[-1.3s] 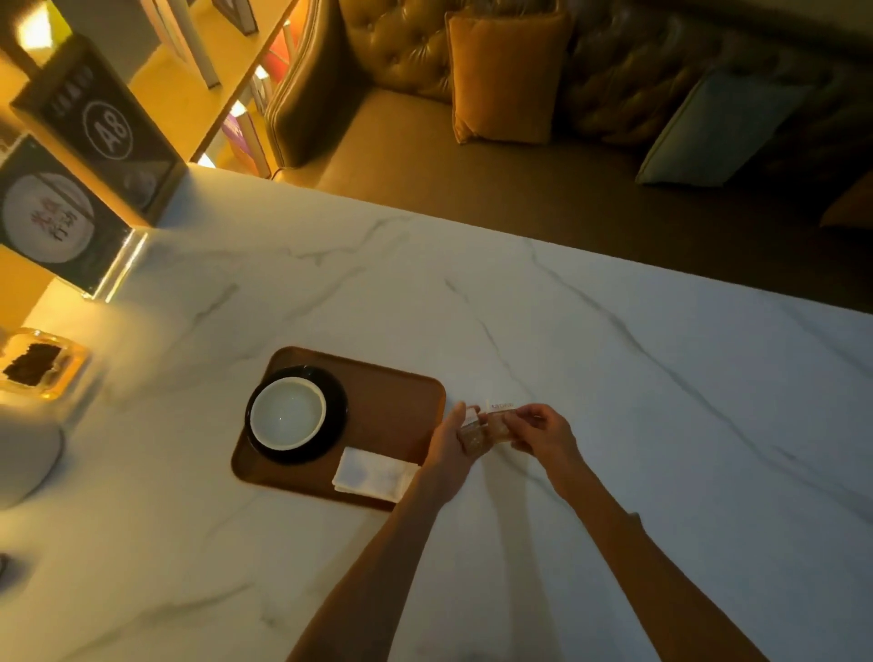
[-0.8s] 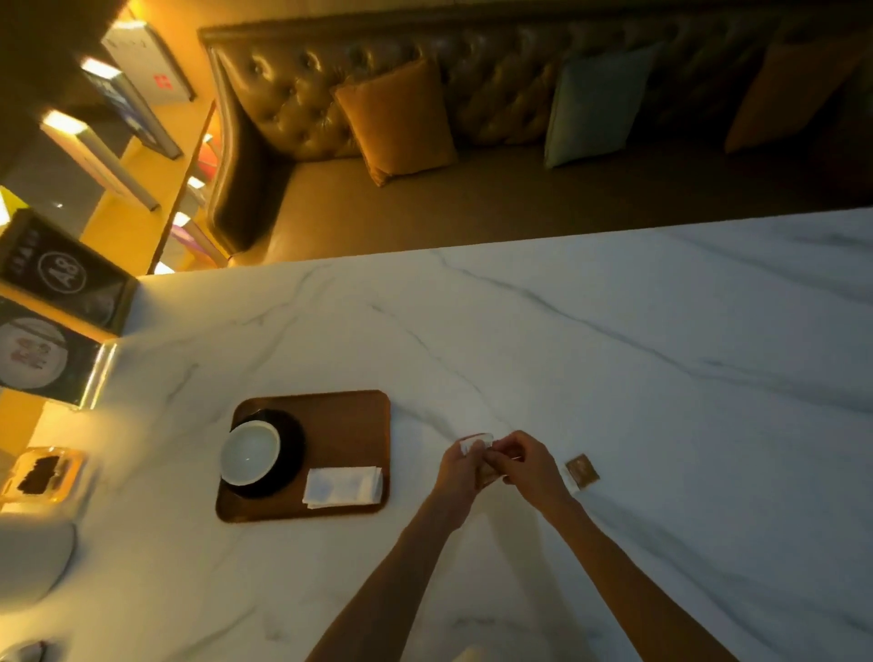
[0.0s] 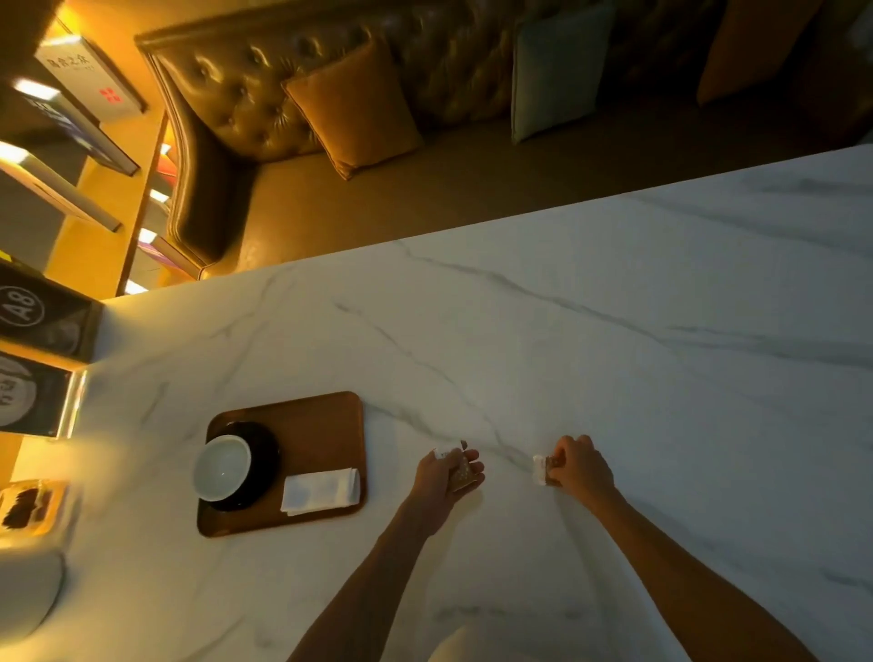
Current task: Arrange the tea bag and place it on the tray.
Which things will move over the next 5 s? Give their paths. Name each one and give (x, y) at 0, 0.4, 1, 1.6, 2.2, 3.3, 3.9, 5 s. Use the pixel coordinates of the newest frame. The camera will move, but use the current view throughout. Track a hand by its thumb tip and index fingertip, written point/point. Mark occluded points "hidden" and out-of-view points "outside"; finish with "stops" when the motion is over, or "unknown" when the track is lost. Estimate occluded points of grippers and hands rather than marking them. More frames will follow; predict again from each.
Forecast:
brown and white tea bag packet: (456, 467) (464, 496) (413, 579) (421, 597) (378, 610) (284, 517) (312, 447) (319, 432)
brown and white tea bag packet: (547, 470) (485, 493) hidden hidden hidden hidden hidden hidden
left hand: (462, 453)/(469, 450) (456, 467)/(476, 471) (416, 555)/(432, 543) (397, 591)/(410, 575) (344, 619)/(355, 596) (260, 520)/(272, 513) (293, 449)/(293, 445) (304, 443)/(315, 434)
right hand: (553, 468)/(560, 460) (493, 488)/(502, 485) (434, 580)/(447, 568) (451, 586)/(423, 573) (412, 606)/(403, 588) (306, 515)/(306, 506) (336, 441)/(335, 440) (330, 449)/(343, 419)

